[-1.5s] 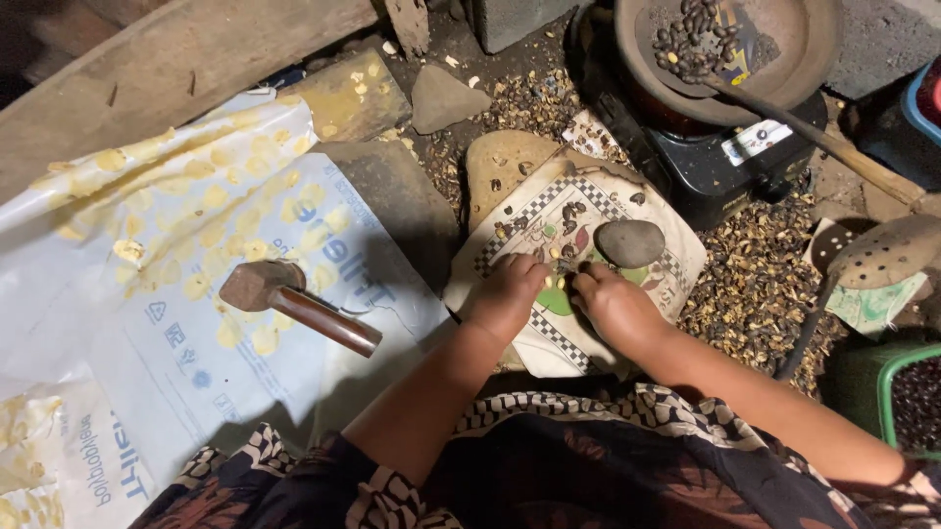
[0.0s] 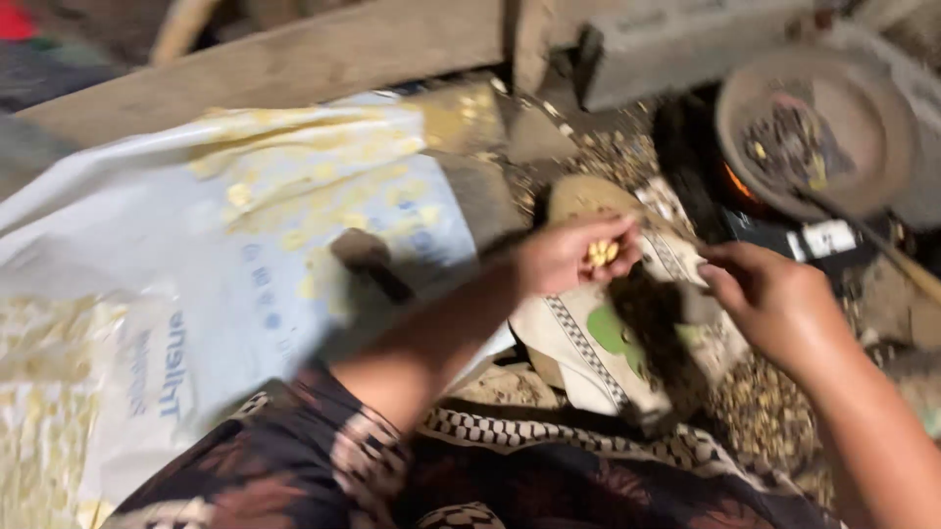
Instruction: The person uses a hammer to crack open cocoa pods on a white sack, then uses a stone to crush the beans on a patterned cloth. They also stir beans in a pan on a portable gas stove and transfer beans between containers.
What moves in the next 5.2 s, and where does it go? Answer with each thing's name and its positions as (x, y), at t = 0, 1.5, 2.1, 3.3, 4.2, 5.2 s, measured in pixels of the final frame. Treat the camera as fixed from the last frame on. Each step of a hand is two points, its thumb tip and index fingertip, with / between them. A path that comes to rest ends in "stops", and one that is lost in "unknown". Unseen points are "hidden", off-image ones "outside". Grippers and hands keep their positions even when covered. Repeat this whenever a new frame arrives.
metal hammer with brown handle: (370, 263) (277, 215) (277, 273) (251, 239) (225, 261) (240, 241)
left hand: (629, 223)/(634, 244) (278, 284)/(270, 277) (264, 307)/(253, 295) (252, 313)/(246, 298) (252, 327)/(220, 313) (249, 255)/(224, 239)
right hand: (706, 277)/(705, 258) (273, 246)/(298, 269) (281, 295)/(309, 279) (251, 263)/(283, 251) (220, 291)/(262, 270) (234, 266)/(272, 262)

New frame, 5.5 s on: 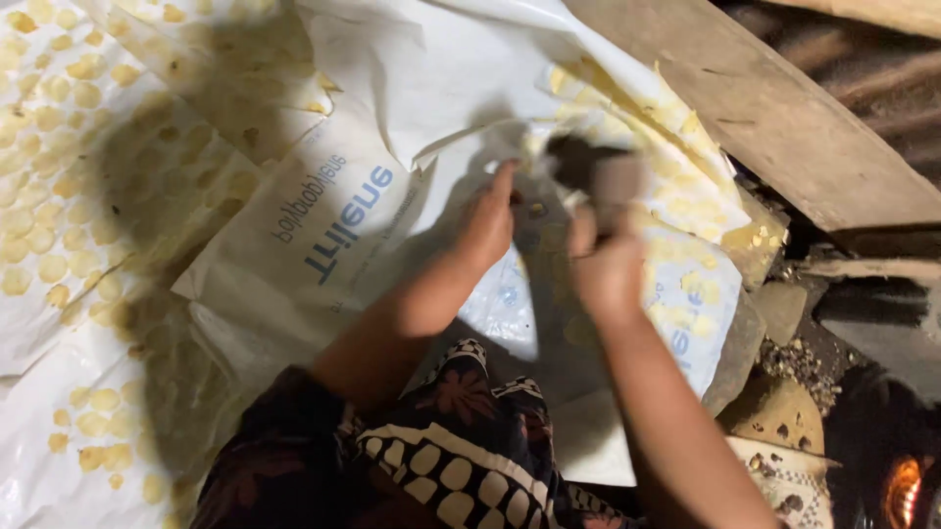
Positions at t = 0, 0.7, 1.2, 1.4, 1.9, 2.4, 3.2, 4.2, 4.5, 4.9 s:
metal hammer with brown handle: (600, 187) (583, 207) (537, 229) (557, 212) (641, 254) (547, 249) (664, 434) (735, 364) stops
white plastic sack with blue Trilene print: (456, 220) (456, 220) (456, 220) (456, 220) (456, 220) (456, 220) (504, 253) (541, 218) stops
left hand: (505, 207)/(513, 162) (509, 239)/(502, 231) (472, 263)/(472, 269) (474, 270)/(471, 265) (497, 272)/(492, 243) (456, 265)/(467, 241) (619, 295)/(617, 235) (496, 464)/(520, 450) (412, 317)/(448, 299) (572, 393)/(626, 346)
right hand: (579, 209)/(591, 219) (568, 227)/(586, 235) (534, 250)/(557, 256) (541, 238)/(573, 247) (593, 279)/(603, 295) (532, 288)/(567, 283) (639, 445)/(655, 459) outside outside outside

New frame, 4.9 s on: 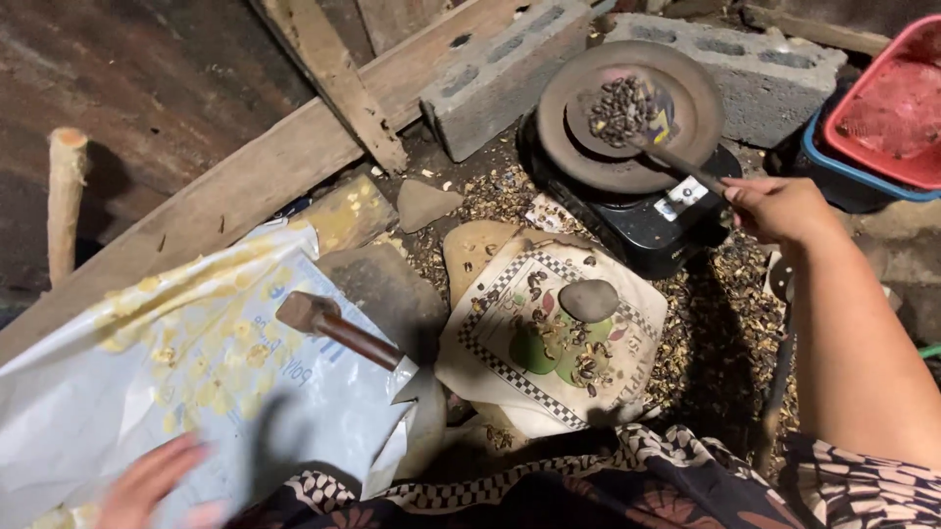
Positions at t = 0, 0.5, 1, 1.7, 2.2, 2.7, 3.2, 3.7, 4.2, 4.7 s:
rounded gray stone: (588, 300) (588, 300) (588, 300) (553, 273) (572, 339) (577, 319) (570, 333) (550, 329) (548, 310) (540, 322)
slotted spatula with long wooden handle: (703, 176) (675, 156) (686, 181) stops
handful of dark roasted beans: hidden hidden (595, 135) (516, 313) hidden hidden hidden hidden hidden hidden
left hand: (218, 509)/(208, 447) (549, 392)/(553, 398) (485, 287)/(491, 283) (515, 286)/(528, 284) (521, 341)/(527, 324) (536, 350)/(534, 330) (516, 338)/(524, 325) (508, 340)/(511, 326) (510, 334)/(505, 320) (511, 332)/(506, 321)
right hand: (730, 191)/(721, 185) (665, 162)/(681, 150) (598, 134)/(610, 124) (540, 281)/(541, 265) (569, 368)/(550, 341) (570, 344)/(570, 308) (552, 346)/(560, 316) (536, 349)/(530, 316) (536, 324)/(533, 299) (532, 343)/(522, 313)

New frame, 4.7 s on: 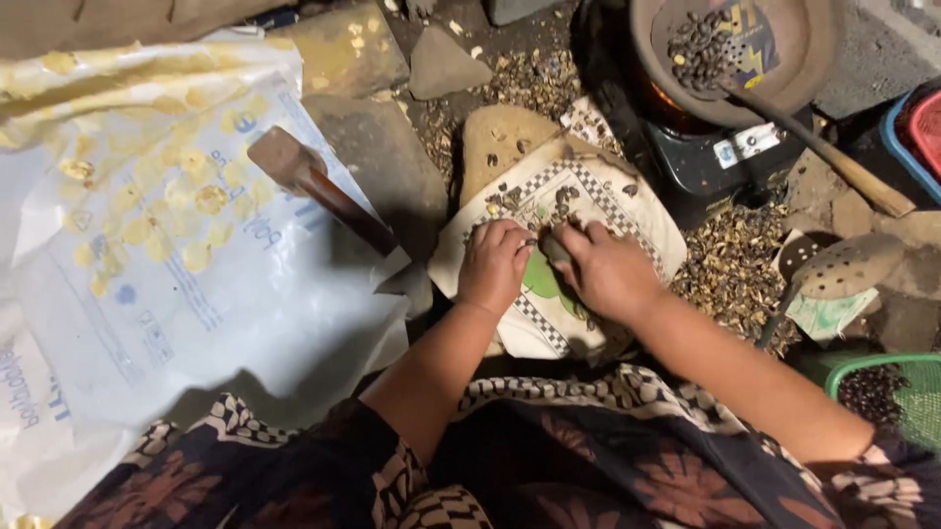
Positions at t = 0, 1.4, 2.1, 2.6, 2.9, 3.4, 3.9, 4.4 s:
rounded gray stone: (559, 247) (551, 226) (542, 224) (535, 222) (539, 224) (541, 233) (530, 219) (499, 231)
left hand: (530, 251)/(528, 236) (507, 247)/(509, 224) (497, 238)/(498, 221) (512, 250)/(504, 222) (491, 242)/(496, 229) (511, 244)/(507, 231) (486, 236)/(489, 218) (483, 253)/(477, 210)
right hand: (560, 269)/(556, 233) (550, 244)/(556, 213) (539, 240)/(547, 209) (531, 244)/(537, 203) (532, 249)/(544, 221) (537, 260)/(546, 224) (528, 249)/(537, 215) (503, 254)/(498, 222)

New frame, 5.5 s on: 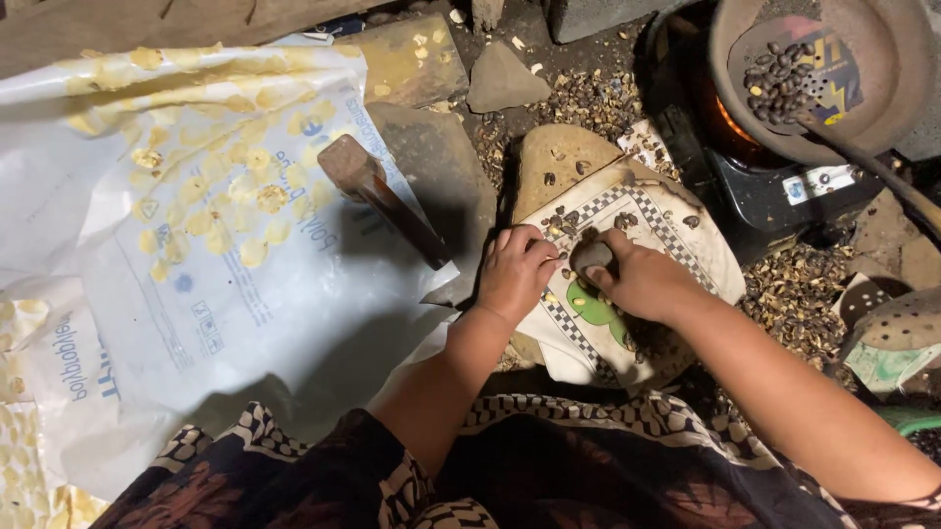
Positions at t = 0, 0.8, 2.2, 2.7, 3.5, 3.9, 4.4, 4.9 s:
metal hammer with brown handle: (379, 195) (379, 195) (379, 195) (379, 195) (379, 195) (379, 195) (375, 177) (444, 232)
rounded gray stone: (593, 259) (609, 225) (618, 231) stops
white plastic sack with blue Trilene print: (223, 267) (223, 267) (223, 267) (223, 267) (223, 267) (223, 267) (223, 267) (178, 278)
handful of pale yellow kernels: hidden (581, 299) (581, 299) (570, 295) (552, 289) (502, 208) (267, 201) hidden
left hand: (557, 266)/(553, 255) (544, 268)/(542, 270) (551, 256)/(567, 252) (570, 273)/(567, 282) (558, 265)/(564, 265) (529, 168)/(543, 185) (267, 204)/(271, 200) (284, 210)/(280, 208)
right hand: (591, 287)/(595, 255) (623, 260)/(605, 219) (623, 313)/(608, 306) (589, 298)/(592, 291) (588, 308)/(582, 293) (711, 287)/(711, 263) (362, 212)/(397, 190) (422, 256)/(451, 250)

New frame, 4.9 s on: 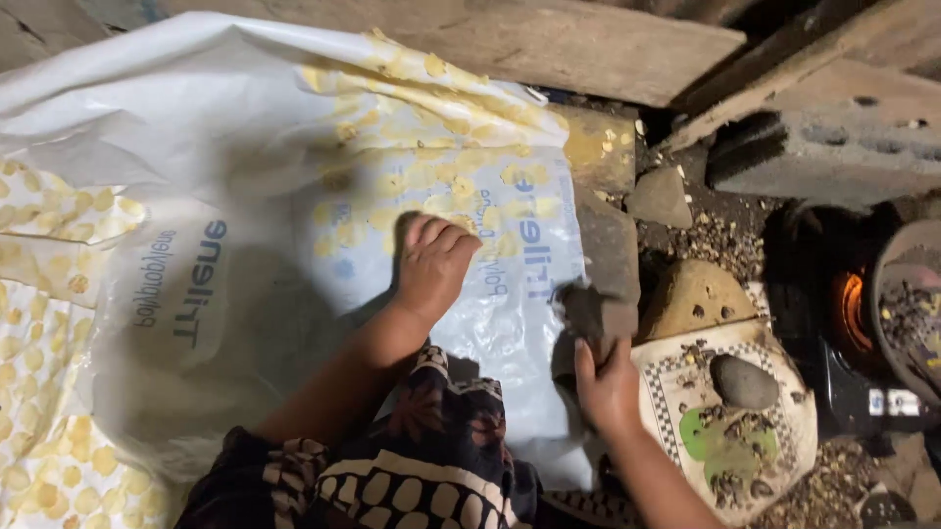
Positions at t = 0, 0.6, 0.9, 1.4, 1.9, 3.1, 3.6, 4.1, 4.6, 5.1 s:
metal hammer with brown handle: (600, 326) (572, 246) (613, 222) (579, 247) (589, 280) (554, 277) (552, 277) (599, 273) (557, 260) (539, 270)
left hand: (473, 246)/(474, 245) (489, 256)/(483, 218) (470, 261)/(469, 241) (506, 267)/(510, 261) (531, 255)/(536, 248) (479, 260)/(481, 225) (439, 273)/(434, 260) (490, 276)/(488, 273) (430, 271)/(424, 263) (425, 276)/(431, 268)
right hand: (584, 344)/(604, 346) (556, 273)/(585, 276) (577, 255)/(610, 254) (568, 272)/(599, 262) (567, 298)/(596, 309) (543, 301)/(572, 298) (541, 295)/(564, 300) (559, 298)/(573, 321) (534, 284)/(566, 293) (523, 292)/(548, 300)

